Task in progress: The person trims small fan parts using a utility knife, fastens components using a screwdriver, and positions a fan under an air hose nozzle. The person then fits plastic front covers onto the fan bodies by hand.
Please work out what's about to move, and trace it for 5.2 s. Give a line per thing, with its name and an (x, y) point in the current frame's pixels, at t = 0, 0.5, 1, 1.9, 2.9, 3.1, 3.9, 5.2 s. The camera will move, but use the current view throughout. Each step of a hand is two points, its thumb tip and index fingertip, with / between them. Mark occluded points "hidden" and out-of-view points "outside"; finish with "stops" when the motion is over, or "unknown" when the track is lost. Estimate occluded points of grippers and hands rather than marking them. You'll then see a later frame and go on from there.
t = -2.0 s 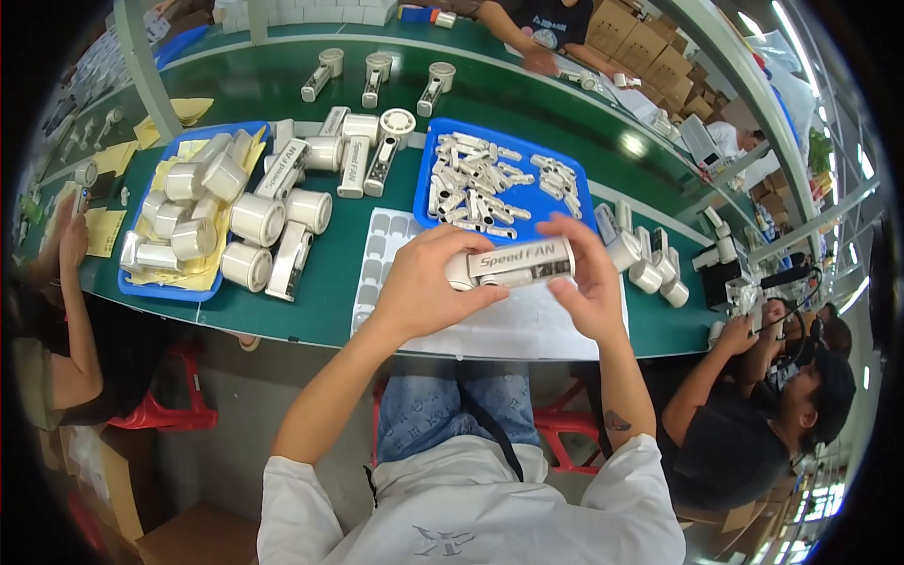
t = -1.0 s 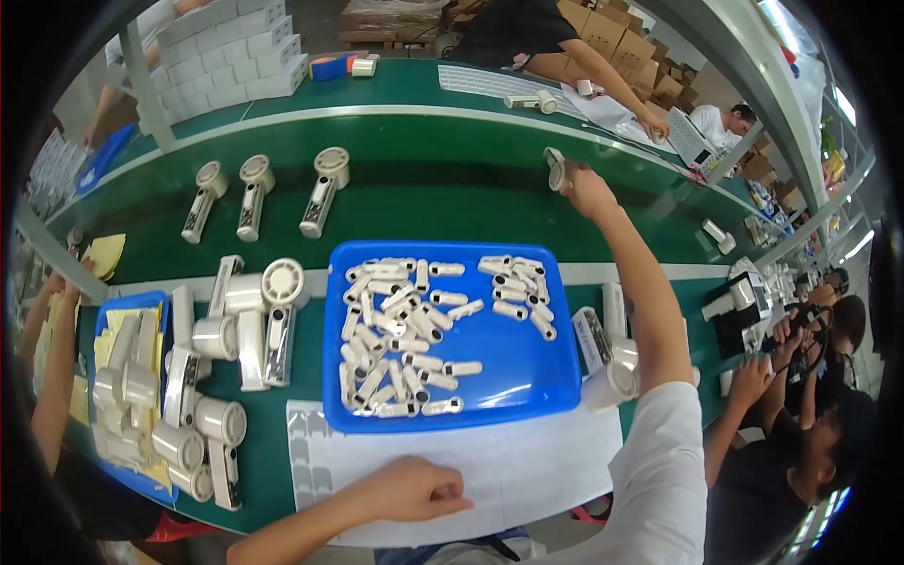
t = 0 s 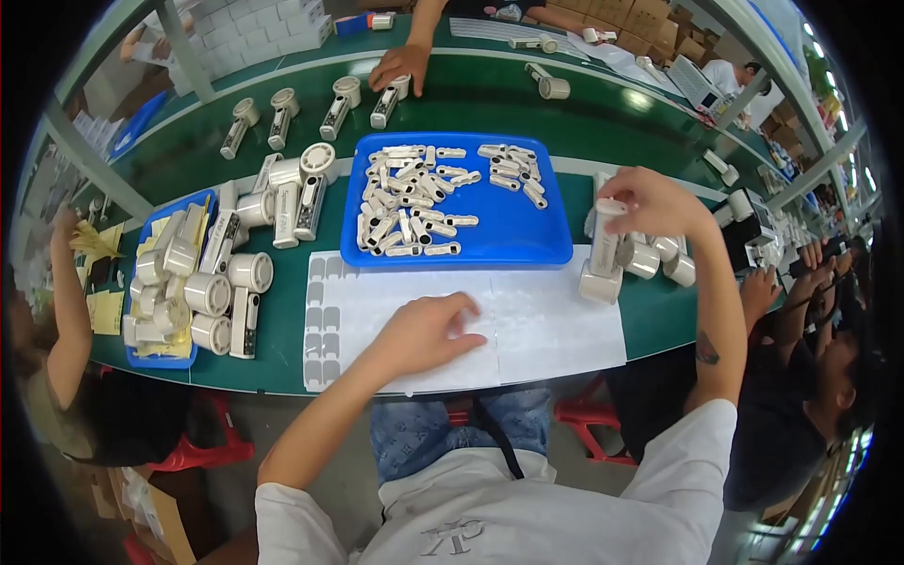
white handheld fan: (605, 254) (485, 317) (463, 310) (456, 334) (458, 308) (466, 321) (468, 334) (468, 382)
white plastic front cover: hidden (537, 195) (516, 216) (495, 333) (465, 306) (472, 323) (468, 343) (484, 406)
left hand: (479, 346)/(469, 325) (479, 358)/(477, 308) (440, 347)/(441, 287) (470, 353)/(481, 320) (451, 324)/(458, 299) (451, 335)/(461, 314) (457, 348)/(455, 320) (481, 345)/(479, 336)
right hand: (608, 229)/(600, 202) (538, 222)/(549, 219) (526, 230)/(522, 212) (512, 331)/(498, 311) (481, 313)/(473, 302) (482, 326)/(476, 297) (474, 350)/(467, 316) (462, 442)/(440, 393)

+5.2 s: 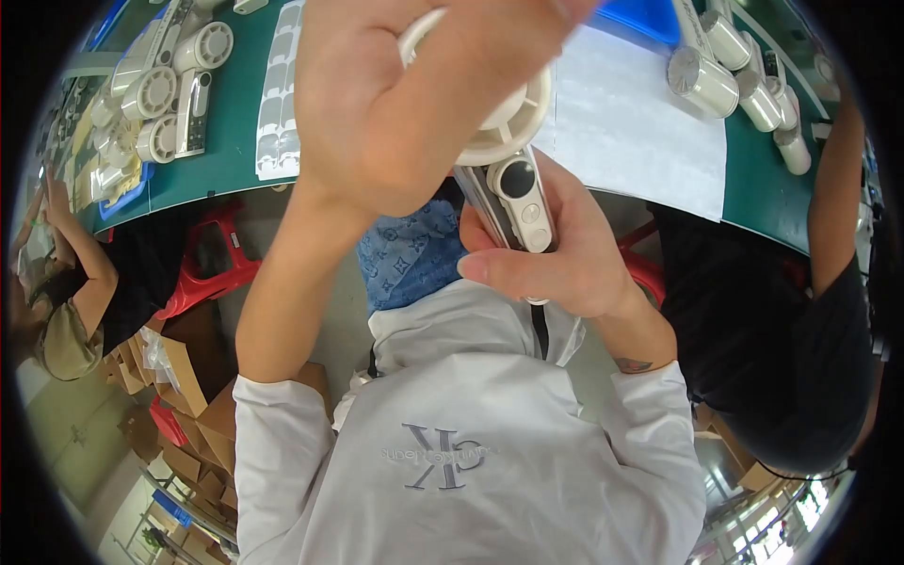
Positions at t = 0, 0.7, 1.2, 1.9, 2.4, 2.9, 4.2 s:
white handheld fan: (497, 153) (468, 108) (500, 88) (506, 79) (494, 114) outside hidden
white plastic front cover: (524, 202) (525, 140) (526, 105) (525, 109) (522, 107) outside hidden
left hand: outside/(531, 48) (503, 62)/(485, 24) (502, 105)/(518, 46) (514, 108)/(525, 56) (511, 104)/(512, 65) (561, 37)/outside (517, 98)/(494, 90)
right hand: (467, 275)/(442, 172) (493, 186)/(480, 116) (544, 124)/(534, 59) (555, 120)/(542, 61) (539, 125)/(538, 57) (568, 131)/(649, 28) unknown

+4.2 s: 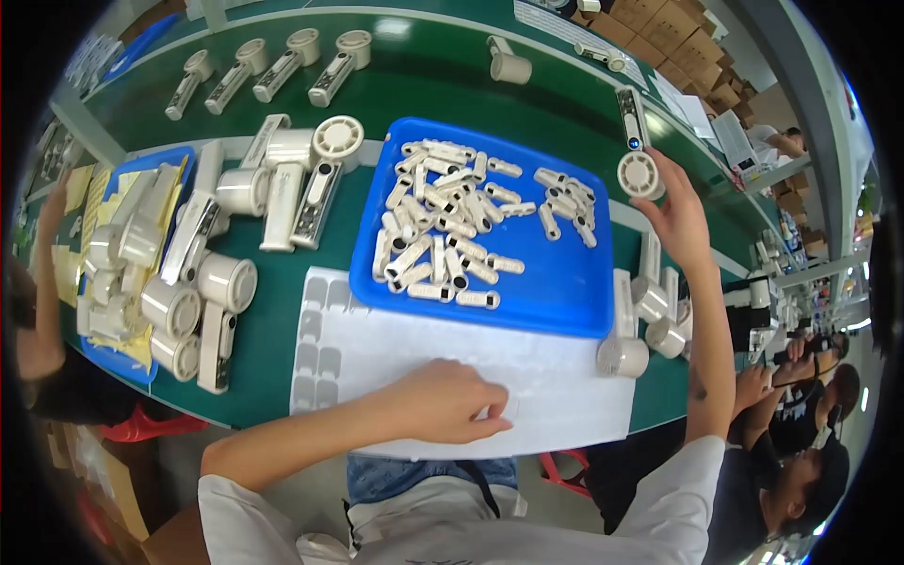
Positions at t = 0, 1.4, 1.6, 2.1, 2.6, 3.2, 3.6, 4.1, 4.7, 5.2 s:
white handheld fan: (636, 148) (714, 218) stops
white handheld fan: (621, 332) (630, 364) (647, 396) (593, 474) (501, 412) (541, 448) (533, 474) (514, 408) (509, 407) (502, 405)
white plastic front cover: hidden hidden hidden hidden (544, 216) (531, 399) (565, 407) (566, 556) (515, 372) (507, 368)
left hand: (500, 424)/(485, 413) (494, 420)/(484, 402) (500, 431)/(497, 411) (555, 470)/(573, 440) (466, 387)/(439, 354) (514, 413)/(521, 391) (519, 438)/(526, 406) (480, 395)/(487, 363) (487, 387)/(501, 360) (484, 379)/(500, 358)
right hand: (641, 205)/(648, 153) (614, 343)/(634, 290) (636, 374)/(656, 311) (631, 361)/(584, 392) (552, 223)/(554, 206) (544, 412)/(537, 392) (561, 426)/(552, 393) (568, 557)/(552, 549) (524, 385)/(520, 365) (522, 379)/(518, 365)

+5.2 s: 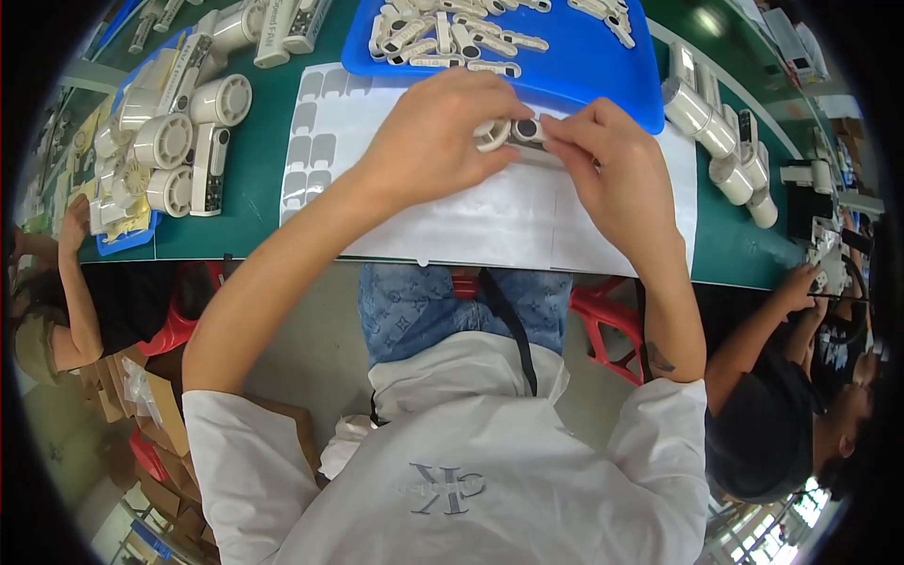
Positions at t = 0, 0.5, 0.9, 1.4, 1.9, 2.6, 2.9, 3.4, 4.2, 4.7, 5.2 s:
white handheld fan: (520, 138) (530, 220) (536, 209) (529, 218) (530, 216) (575, 194) (619, 88) hidden outside outside outside
white handheld fan: (684, 96) (684, 96) (684, 96) (684, 96) (684, 96) (684, 96) (684, 96) (684, 96) (684, 96) (683, 93) (766, 107)
white plastic front cover: (534, 131) (527, 202) (531, 195) (522, 198) (527, 192) (565, 202) (590, 171) outside hidden hidden hidden
left hand: (507, 150)/(522, 116) (503, 203)/(511, 176) (503, 201)/(515, 166) (525, 200)/(552, 152) (520, 186)/(531, 134) (552, 152)/(544, 113) (536, 90)/(532, 55) outside (537, 178)/(506, 184) (532, 196)/(509, 187) (557, 205)/(537, 169)
right hand: (554, 145)/(548, 128) (536, 217)/(533, 144) (531, 214)/(529, 152) (526, 208)/(531, 154) (532, 211)/(534, 149) (554, 204)/(533, 150) (589, 180)/(570, 125) (700, 78)/outside outside (668, 48)/(696, 59) (756, 70)/(747, 33)

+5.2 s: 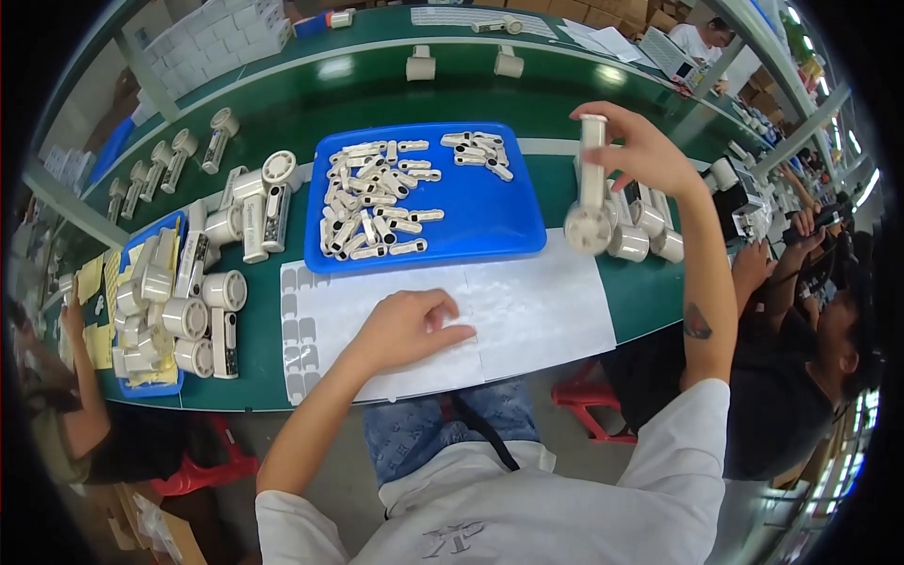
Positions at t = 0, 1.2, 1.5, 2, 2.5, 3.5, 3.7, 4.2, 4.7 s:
white handheld fan: (590, 195) (455, 314) (460, 311) (452, 304) (446, 304) (455, 338) stops
white plastic front cover: hidden (498, 197) (561, 310) (463, 298) (456, 295) (460, 342) stops
left hand: (467, 337)/(451, 314) (438, 330)/(439, 299) (443, 326)/(442, 296) (443, 322)/(442, 286) (442, 316)/(447, 290) (452, 346)/(450, 316) (453, 341)/(447, 312) (452, 345)/(447, 318) (450, 350)/(445, 317)
right hand: (585, 161)/(577, 126) (509, 202)/(485, 186) (566, 323)/(520, 298) (475, 305)/(467, 288) (472, 302)/(466, 293) (468, 347)/(456, 313) (469, 343)/(456, 308) (469, 353)/(452, 306) (477, 348)/(462, 304)

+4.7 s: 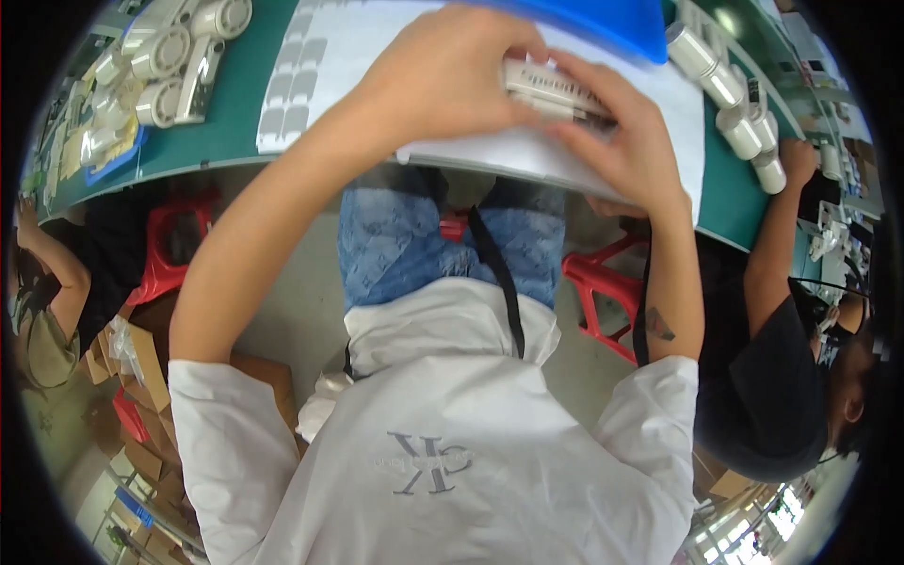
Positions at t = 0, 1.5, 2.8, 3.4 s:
white handheld fan: (544, 90) outside hidden hidden
white handheld fan: (689, 42) (689, 42) (527, 63) (517, 58)
left hand: (517, 110)/(525, 64) (599, 98)/(563, 103) (487, 63)/outside (541, 8)/outside
right hand: (557, 124)/(562, 51) outside outside outside

